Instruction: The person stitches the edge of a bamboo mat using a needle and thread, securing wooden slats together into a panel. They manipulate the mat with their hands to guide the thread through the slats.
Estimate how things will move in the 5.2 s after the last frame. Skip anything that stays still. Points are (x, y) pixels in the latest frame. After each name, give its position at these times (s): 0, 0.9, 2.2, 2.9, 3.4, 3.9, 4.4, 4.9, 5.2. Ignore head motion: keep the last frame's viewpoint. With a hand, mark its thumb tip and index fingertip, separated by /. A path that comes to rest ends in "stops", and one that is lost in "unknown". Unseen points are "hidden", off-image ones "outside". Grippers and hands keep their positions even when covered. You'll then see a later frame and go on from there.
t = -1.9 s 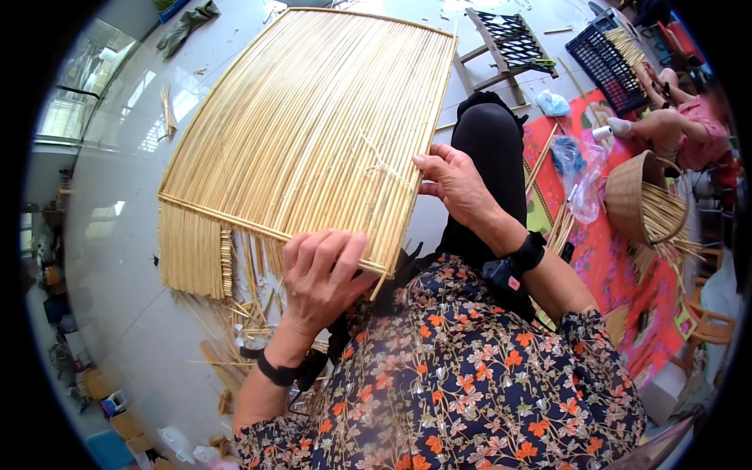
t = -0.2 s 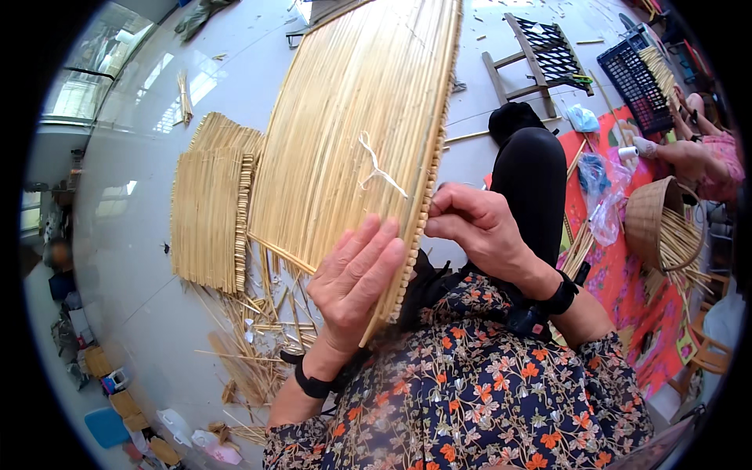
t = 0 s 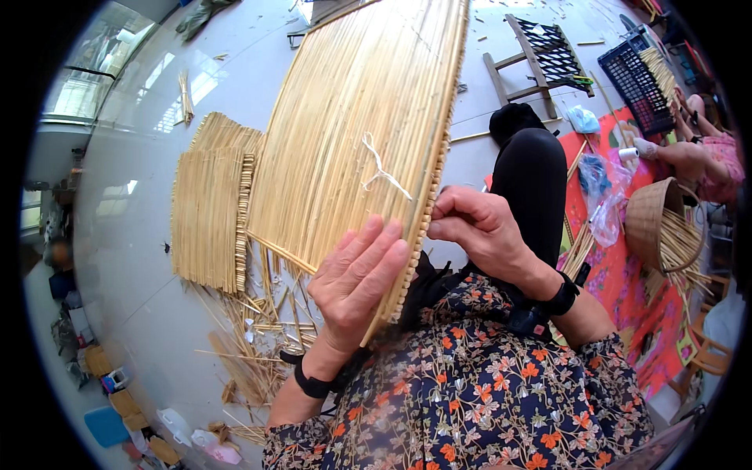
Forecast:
bamboo slat mat panel: (360, 147) (339, 145) (345, 152) (310, 142) (306, 133) (307, 135) (350, 142) (369, 176) (364, 181)
needle with white thread: (383, 174) (455, 194) (519, 216) (326, 190) (282, 188) (281, 193) (361, 222) (418, 257) (418, 263)
left hand: (409, 272)/(401, 243) (375, 244)/(350, 202) (399, 257)/(401, 227) (262, 275)/(220, 215) (252, 288)/(210, 225) (254, 296)/(212, 229) (338, 315)/(278, 248) (381, 325)/(364, 286) (386, 327)/(368, 290)
right hand: (432, 230)/(428, 223) (476, 226)/(478, 220) (584, 200)/(583, 209) (349, 202)/(347, 199) (323, 200)/(307, 187) (325, 205)/(308, 192) (383, 222)/(367, 218) (430, 250)/(417, 252) (426, 252)/(415, 254)

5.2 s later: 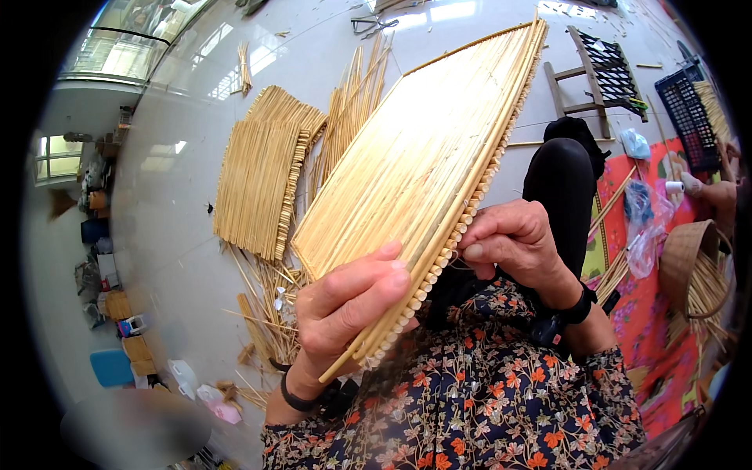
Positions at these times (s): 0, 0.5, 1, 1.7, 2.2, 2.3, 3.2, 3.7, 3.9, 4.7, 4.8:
bamboo slat mat panel: (417, 174) (415, 178) (420, 182) (430, 178) (433, 177) (431, 177) (497, 153) (496, 156) (495, 158) (501, 160) (501, 160)
needle with white thread: (456, 258) (452, 274) (465, 275) (488, 278) (495, 278) (495, 278) (495, 278) (495, 278) (473, 277) (362, 269) (398, 279)
left hand: (415, 314)/(406, 276) (413, 313)/(411, 278) (428, 315)/(427, 278) (439, 306)/(457, 285) (440, 303)/(458, 283) (441, 304)/(461, 284) (369, 255)/(407, 250) (406, 276)/(396, 256) (416, 268)/(412, 256) (361, 267)/(354, 261) (385, 278)/(379, 268)
right hand: (465, 249)/(455, 250) (460, 252)/(459, 265) (472, 250)/(468, 258) (504, 245)/(473, 215) (487, 229)/(454, 208) (485, 231)/(452, 212) (477, 240)/(475, 232) (461, 246)/(461, 236) (460, 245)/(460, 235) (466, 238)/(467, 231) (469, 239)/(465, 228)

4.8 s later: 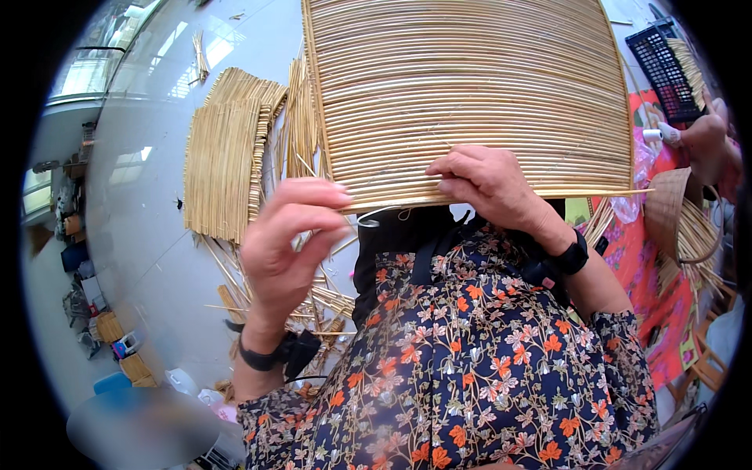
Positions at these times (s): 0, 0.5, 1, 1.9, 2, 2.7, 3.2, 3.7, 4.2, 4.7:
bamboo slat mat panel: (468, 94) (465, 90) (465, 79) (470, 76) (470, 76) (471, 77) (467, 78) (464, 79) (465, 79) (459, 80)
needle with white thread: (362, 220) (437, 198) (500, 231) (489, 204) (484, 192) (488, 186) (478, 186) (475, 187) (466, 186) (448, 186)
left hand: (351, 228)/(342, 216) (428, 203)/(429, 176) (416, 197)/(431, 177) (438, 197)/(448, 173) (440, 199)/(449, 174) (441, 205)/(452, 179) unknown
right hand: (443, 182)/(437, 170) (454, 195)/(440, 188) (566, 299)/(549, 294) (493, 202)/(491, 192) (494, 197)/(493, 187) (508, 206)/(501, 198) (496, 208)/(484, 194) (489, 207)/(479, 198) (491, 188)/(497, 178) (448, 169)/(457, 164)

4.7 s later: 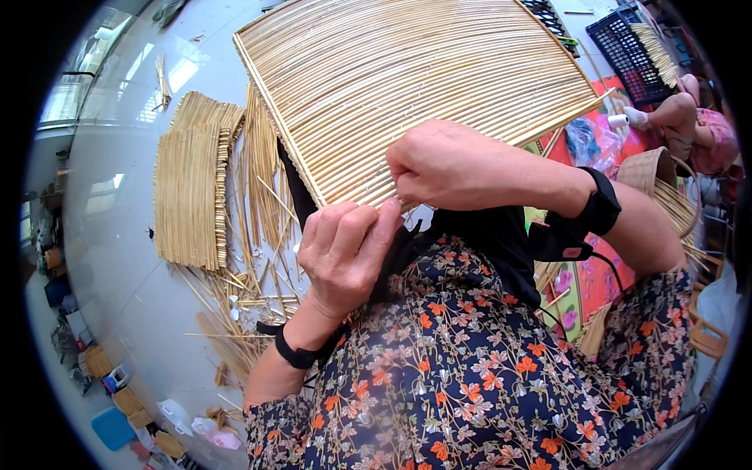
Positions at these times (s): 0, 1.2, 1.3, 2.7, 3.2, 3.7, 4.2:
bamboo slat mat panel: (405, 92) (396, 122) (395, 125) (393, 142) (391, 142) (407, 123) (401, 141)
needle with white thread: (402, 202) (414, 159) (413, 161) (415, 180) (400, 183) (398, 173) (395, 190)
left hand: (389, 220)/(395, 201) (375, 258)/(388, 242) (376, 262)/(388, 247) (378, 281)/(391, 265) (376, 295)/(374, 282) (376, 266)/(381, 264) (364, 267)/(372, 270)
right hand: (401, 185)/(411, 178) (441, 212)/(436, 207) (441, 220)/(433, 214) (448, 255)/(433, 238) (429, 261)/(434, 242) (428, 229)/(433, 220) (425, 265)/(426, 251)

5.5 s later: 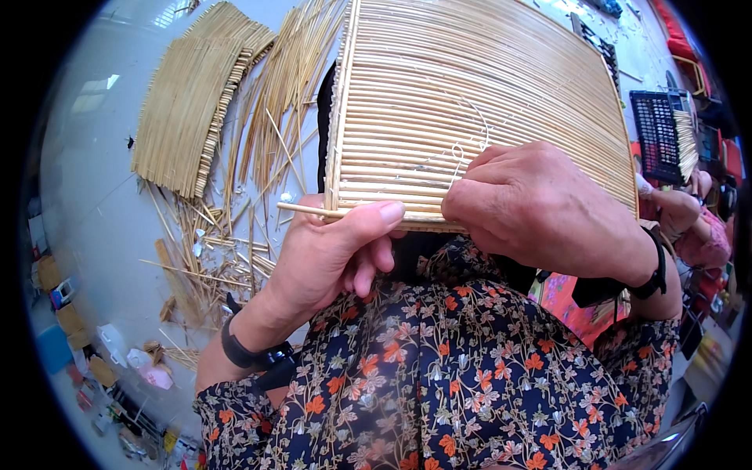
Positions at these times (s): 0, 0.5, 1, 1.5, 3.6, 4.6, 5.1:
bamboo slat mat panel: (476, 103) (486, 82) (487, 92) (487, 79) (525, 114) (534, 103) (530, 93)
needle with white thread: (463, 153) (462, 137) (466, 145) (459, 128) (511, 159) (502, 150) (504, 147)
left hand: (391, 206)/(400, 230) (390, 184)/(400, 209) (400, 188)/(412, 215) (390, 170)/(407, 197) (492, 241)/(520, 226) (497, 215)/(527, 198) (494, 211)/(524, 195)
right hand: (479, 222)/(480, 212) (457, 196)/(461, 188) (467, 199)/(477, 193) (447, 194)/(449, 182) (541, 181)/(551, 158) (504, 213)/(500, 200) (506, 205)/(504, 190)

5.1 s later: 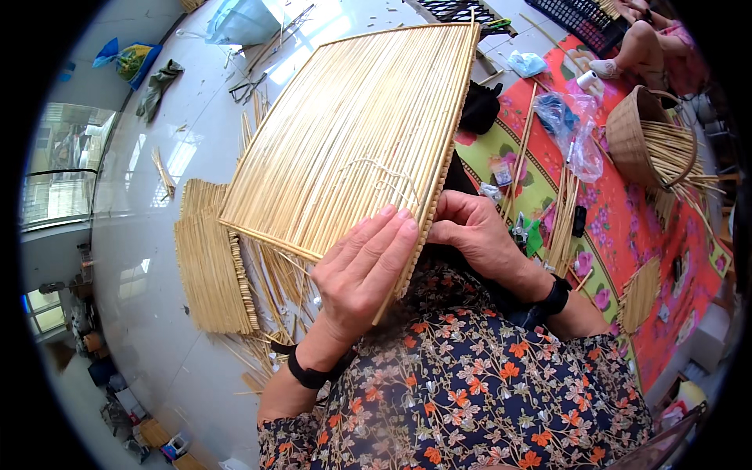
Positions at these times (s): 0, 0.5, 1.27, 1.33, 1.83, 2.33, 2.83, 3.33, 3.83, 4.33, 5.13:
bamboo slat mat panel: (355, 143) (347, 140) (344, 152) (345, 152) (347, 150) (327, 125) (321, 127) (300, 115) (259, 121) (261, 124) (264, 136)
needle with white thread: (394, 186) (455, 203) (490, 226) (491, 227) (470, 204) (461, 186) (433, 244) (371, 190) (357, 235) (267, 202) (264, 208)
left hand: (402, 248)/(411, 221) (389, 233)/(394, 200) (404, 253)/(414, 231) (405, 255)/(414, 234) (377, 241)/(375, 211) (304, 228)/(278, 185) (291, 229)/(262, 186) (258, 226)/(216, 190) (195, 226)/(167, 199) (216, 244)/(182, 209) (236, 260)/(191, 223)
right hand: (425, 230)/(416, 218) (474, 225)/(476, 225) (538, 190)/(541, 204) (545, 196)/(547, 209) (515, 175)/(514, 172) (556, 245)/(555, 242) (484, 263)/(487, 265) (405, 195)/(409, 193) (408, 249)/(412, 247) (283, 199)/(281, 195) (288, 203)/(271, 193)

